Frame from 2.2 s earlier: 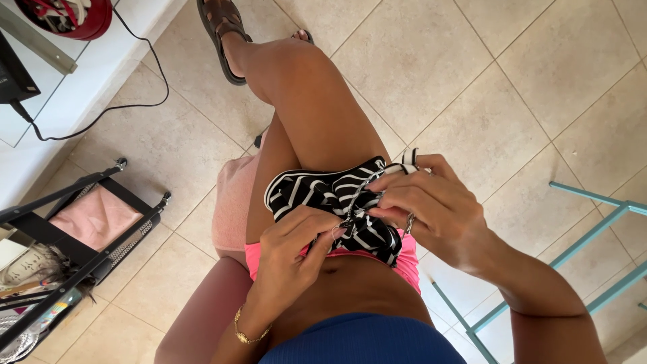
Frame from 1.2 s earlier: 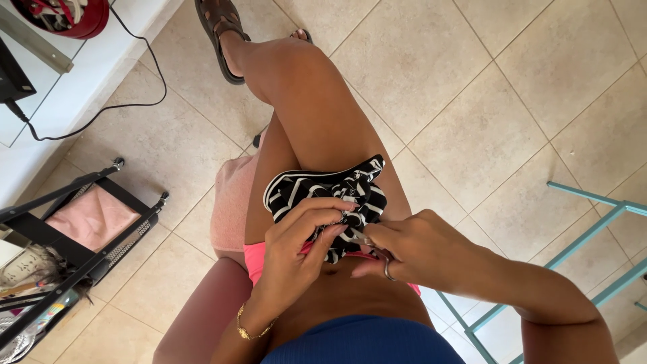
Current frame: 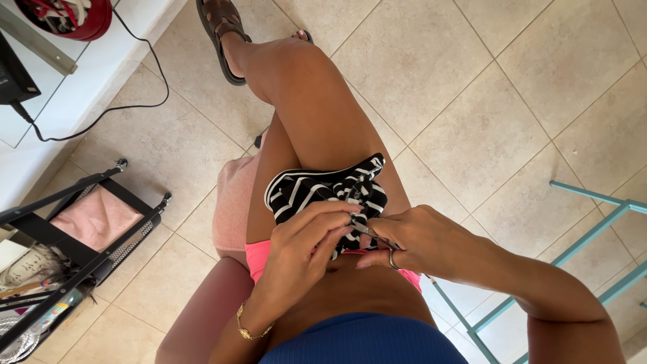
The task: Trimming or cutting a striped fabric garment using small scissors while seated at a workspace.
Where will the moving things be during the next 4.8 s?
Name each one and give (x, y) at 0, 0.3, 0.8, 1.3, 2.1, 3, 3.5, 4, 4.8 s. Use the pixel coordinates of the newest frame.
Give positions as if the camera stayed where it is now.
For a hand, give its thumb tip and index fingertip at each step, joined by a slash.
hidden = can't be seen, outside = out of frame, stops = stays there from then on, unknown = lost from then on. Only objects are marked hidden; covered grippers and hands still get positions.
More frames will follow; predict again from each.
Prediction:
small metal scissors: (377, 239) (380, 236) (377, 239) (385, 236) (388, 209) (387, 220) (378, 210) (373, 246) (373, 241)
left hand: (342, 224)/(351, 220) (345, 223)/(354, 220) (341, 223)/(352, 219) (350, 228)/(360, 224) (339, 230)/(341, 226) (354, 243)/(349, 227) (345, 235)/(349, 242) (335, 225)/(344, 227) (337, 225)/(346, 229)
right hand: (363, 267)/(384, 246) (374, 253)/(380, 249) (365, 273)/(376, 252) (368, 255)/(370, 246) (351, 229)/(363, 212) (376, 213)/(358, 225) (352, 208)/(352, 187) (357, 277)/(384, 250) (380, 257)/(383, 259)

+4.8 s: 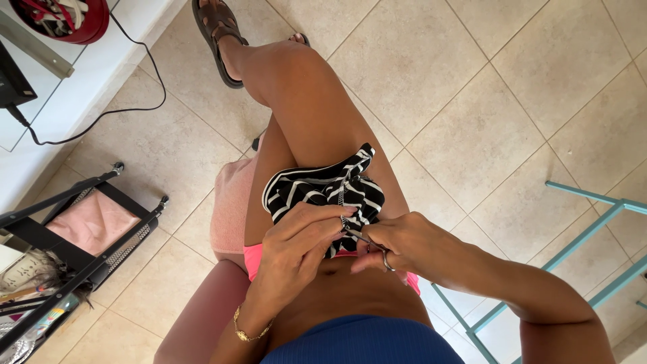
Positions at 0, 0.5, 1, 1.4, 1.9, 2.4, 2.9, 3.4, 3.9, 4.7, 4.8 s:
black and white striped garment: (328, 194) (329, 194) (330, 194) (331, 193) (331, 193) (330, 193) (330, 194) (330, 196) (330, 199) (321, 209) (319, 212)
small metal scissors: (370, 242) (372, 242) (373, 241) (372, 244) (373, 243) (374, 242) (373, 241) (377, 241) (386, 219) (357, 230) (359, 232)
left hand: (333, 226)/(343, 231) (339, 227)/(347, 230) (332, 225)/(348, 229) (336, 226)/(346, 226) (337, 226)/(346, 226) (337, 227)/(347, 227) (337, 227)/(348, 230) (341, 233)/(353, 234) (334, 230)/(340, 227) (309, 241)/(318, 244) (312, 243)/(320, 245)
right hand: (377, 258)/(381, 260) (358, 268)/(371, 261) (376, 261)/(371, 264) (359, 280)/(371, 267) (360, 276)/(373, 261) (360, 276)/(374, 261) (369, 263)/(372, 263) (365, 266)/(369, 264) (348, 239)/(351, 215) (326, 254)/(338, 240) (327, 265)/(345, 248)

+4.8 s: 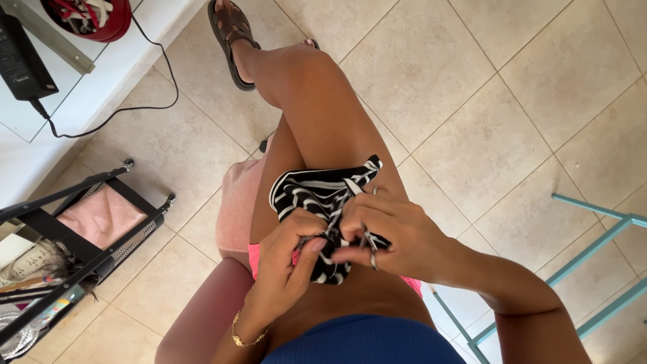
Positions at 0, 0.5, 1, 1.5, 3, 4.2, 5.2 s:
black and white striped garment: (328, 208) (338, 205) (341, 202) (335, 195) stops
small metal scissors: (366, 229) (395, 220) (398, 214) (394, 252) (376, 247) stops
left hand: (320, 238)/(327, 241) (349, 240)/(346, 240) (349, 234)/(349, 240) (341, 226)/(344, 228) (345, 230)/(354, 230) stops
right hand: (333, 259)/(351, 243) (365, 224)/(369, 224) (376, 200)/(366, 210) (366, 279)/(373, 238) (367, 272)/(380, 258) (368, 278)/(386, 258) (366, 273)/(382, 251)

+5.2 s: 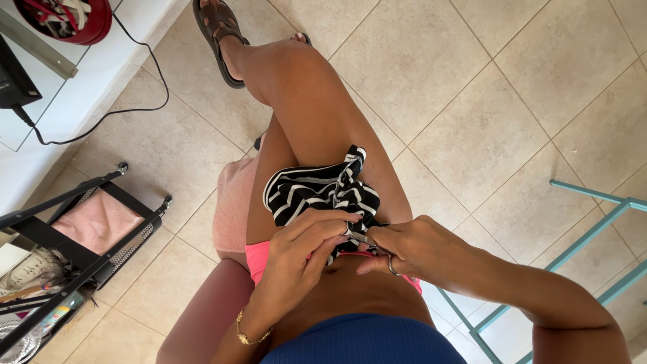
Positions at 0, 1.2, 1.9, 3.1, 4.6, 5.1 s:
black and white striped garment: (326, 198) (328, 199) (325, 201) (326, 207) (330, 218) (333, 239)
small metal scissors: (374, 245) (377, 247) (375, 247) (389, 219) (357, 284) (391, 188)
left hand: (338, 231)/(348, 232) (341, 234)/(354, 236) (338, 234)/(353, 236) (337, 236)/(336, 236) (299, 207)/(312, 197) (284, 252)/(293, 260)
right hand: (362, 271)/(377, 249) (364, 275)/(384, 252) (375, 267)/(386, 258) (358, 221)/(365, 219) (327, 277)/(324, 270) (364, 214)/(353, 183)

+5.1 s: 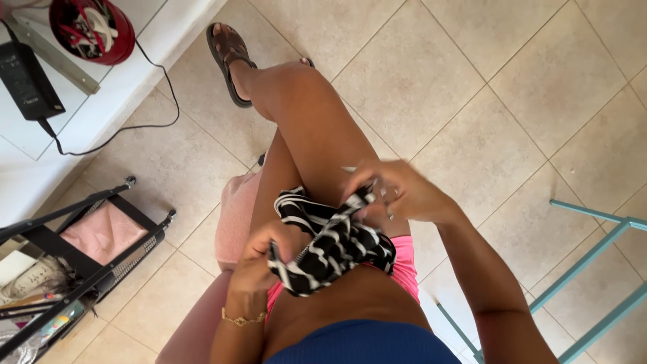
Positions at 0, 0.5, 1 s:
black and white striped garment: (329, 241) (344, 230) (342, 222)
small metal scissors: (382, 192) (412, 196) (413, 206)
left hand: (282, 253)/(291, 262) (352, 244)/(349, 210) (347, 224)/(341, 224)
right hand: (358, 217)/(346, 188) (369, 218)/(378, 203) (369, 209)/(379, 202)

